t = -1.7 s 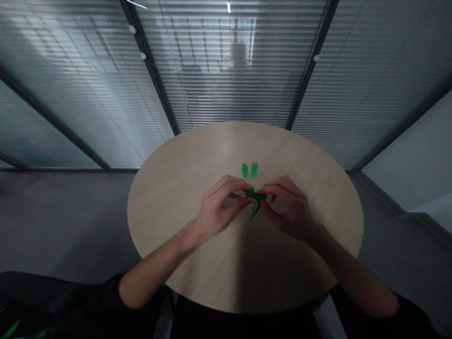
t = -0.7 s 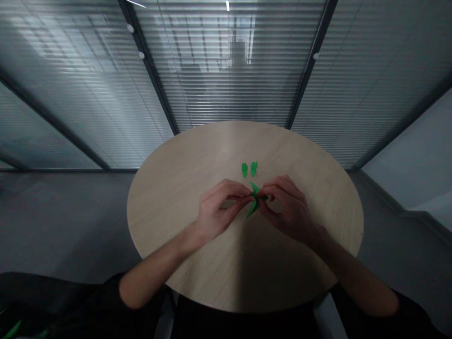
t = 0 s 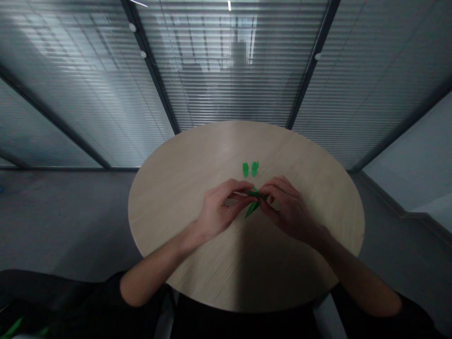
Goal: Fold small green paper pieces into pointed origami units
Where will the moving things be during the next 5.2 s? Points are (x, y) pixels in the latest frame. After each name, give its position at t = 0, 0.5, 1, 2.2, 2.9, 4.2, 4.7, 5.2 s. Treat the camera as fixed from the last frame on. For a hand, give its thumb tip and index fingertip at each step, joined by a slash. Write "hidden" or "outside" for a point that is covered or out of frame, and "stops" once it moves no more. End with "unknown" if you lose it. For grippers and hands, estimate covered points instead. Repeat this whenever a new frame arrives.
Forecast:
left hand: (252, 200)/(253, 190) (253, 200)/(255, 192) (252, 200)/(253, 192) (252, 202)/(253, 193) (251, 202)/(256, 197) (252, 188)/(251, 184) (250, 187)/(248, 181) (256, 199)/(248, 179)
right hand: (258, 198)/(258, 201) (260, 197)/(259, 198) (260, 196)/(258, 198) (261, 198)/(261, 200) (262, 195)/(257, 193) (257, 194)/(252, 190) (257, 197)/(253, 193) (258, 196)/(255, 189)

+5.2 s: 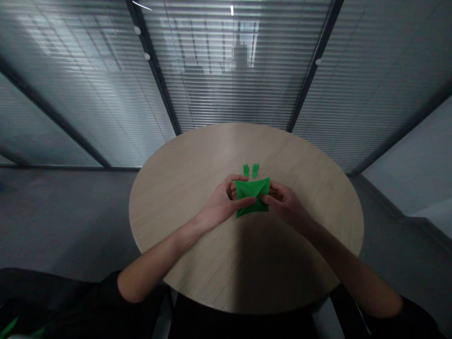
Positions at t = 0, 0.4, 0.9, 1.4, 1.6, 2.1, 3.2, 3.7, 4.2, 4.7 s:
folded green origami paper: (253, 195) (251, 196) (256, 192) (260, 189) (260, 187) (257, 187) (260, 193) (260, 194) (260, 196) (260, 198)
left hand: (257, 200)/(248, 181) (250, 197)/(241, 176) (254, 189)/(248, 182) (252, 192)/(242, 189) (247, 191)/(251, 187) (244, 190)/(249, 186) (248, 198)/(254, 195) (248, 199)/(252, 190) (251, 202)/(257, 198) (250, 204)/(256, 199)
right hand: (258, 198)/(255, 190) (255, 196)/(257, 193) (258, 191)/(258, 190) (264, 187)/(260, 187) (267, 185)/(263, 184) (270, 186)/(274, 185) (266, 199)/(264, 195) (264, 199)/(258, 197) (262, 201)/(258, 198) (262, 203)/(257, 198)

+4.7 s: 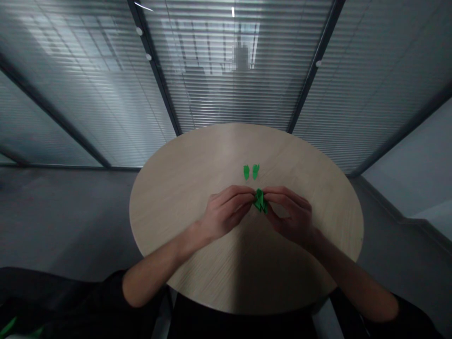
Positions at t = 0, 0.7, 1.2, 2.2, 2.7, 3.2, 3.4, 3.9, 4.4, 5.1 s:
folded green origami paper: (260, 200) (259, 195) (256, 191) (256, 194) (257, 195) (256, 190) (257, 193) (255, 194) stops
left hand: (250, 205)/(256, 200) (255, 203)/(255, 197) (251, 193)/(252, 191) (254, 195)/(253, 195) (257, 199)/(255, 197) (255, 195)/(250, 193) (255, 199)/(252, 195) (251, 202)/(254, 193) (250, 205)/(254, 194) (251, 206)/(255, 195)
right hand: (262, 204)/(257, 200) (262, 200)/(262, 201) (266, 197)/(264, 194) (259, 202)/(261, 203) (260, 199)/(266, 194) (255, 208)/(261, 201) (257, 204)/(258, 201) (257, 204)/(257, 196) (259, 202)/(260, 195) (261, 204)/(258, 200)

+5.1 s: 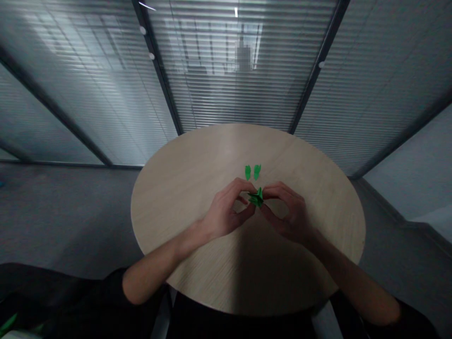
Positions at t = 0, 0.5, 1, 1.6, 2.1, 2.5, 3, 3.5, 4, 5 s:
left hand: (252, 206)/(257, 195) (253, 206)/(258, 197) (256, 206)/(258, 202) (258, 198)/(255, 193) (263, 201)/(258, 192) (263, 204)/(260, 189) (262, 202)/(257, 190) (263, 207)/(256, 190) (265, 205)/(260, 196) (258, 193)/(251, 199)
right hand: (262, 204)/(260, 200) (263, 203)/(258, 200) (264, 203)/(262, 197) (260, 199)/(261, 198) (261, 194)/(262, 205) (261, 192)/(263, 205) (259, 194)/(263, 208) (258, 194)/(261, 207) (255, 198)/(258, 208) (250, 207)/(252, 220)

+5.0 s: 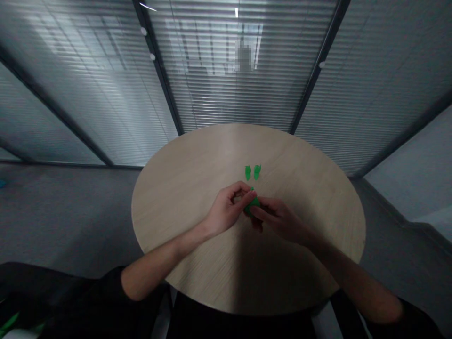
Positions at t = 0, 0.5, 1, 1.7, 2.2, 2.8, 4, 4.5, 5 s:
folded green origami paper: (253, 202) (253, 203) (253, 204) (257, 195) (255, 198) (255, 196) (254, 201) (250, 194) (248, 190)
left hand: (258, 193)/(251, 199) (255, 194)/(246, 211) (253, 192)/(246, 210) (261, 195)/(258, 200) (259, 191)/(253, 198) (257, 193)/(251, 207) (257, 201)/(251, 207) (253, 194)/(248, 205) (251, 191)/(247, 201)
right hand: (250, 207)/(252, 220) (248, 209)/(251, 224) (245, 214)/(251, 228) (257, 198)/(261, 218) (261, 192)/(254, 211) (258, 195)/(258, 213) (250, 189)/(254, 202) (249, 191)/(251, 206) (249, 192)/(250, 206)

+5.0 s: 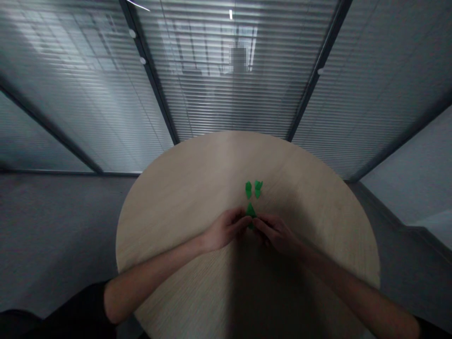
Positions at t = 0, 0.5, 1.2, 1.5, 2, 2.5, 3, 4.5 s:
left hand: (254, 218)/(249, 226) (253, 216)/(246, 225) (252, 220)/(250, 209) (253, 218)/(248, 211) (254, 220)/(249, 218) (253, 219)/(248, 219) (257, 221)/(244, 222) (256, 220)/(245, 212)

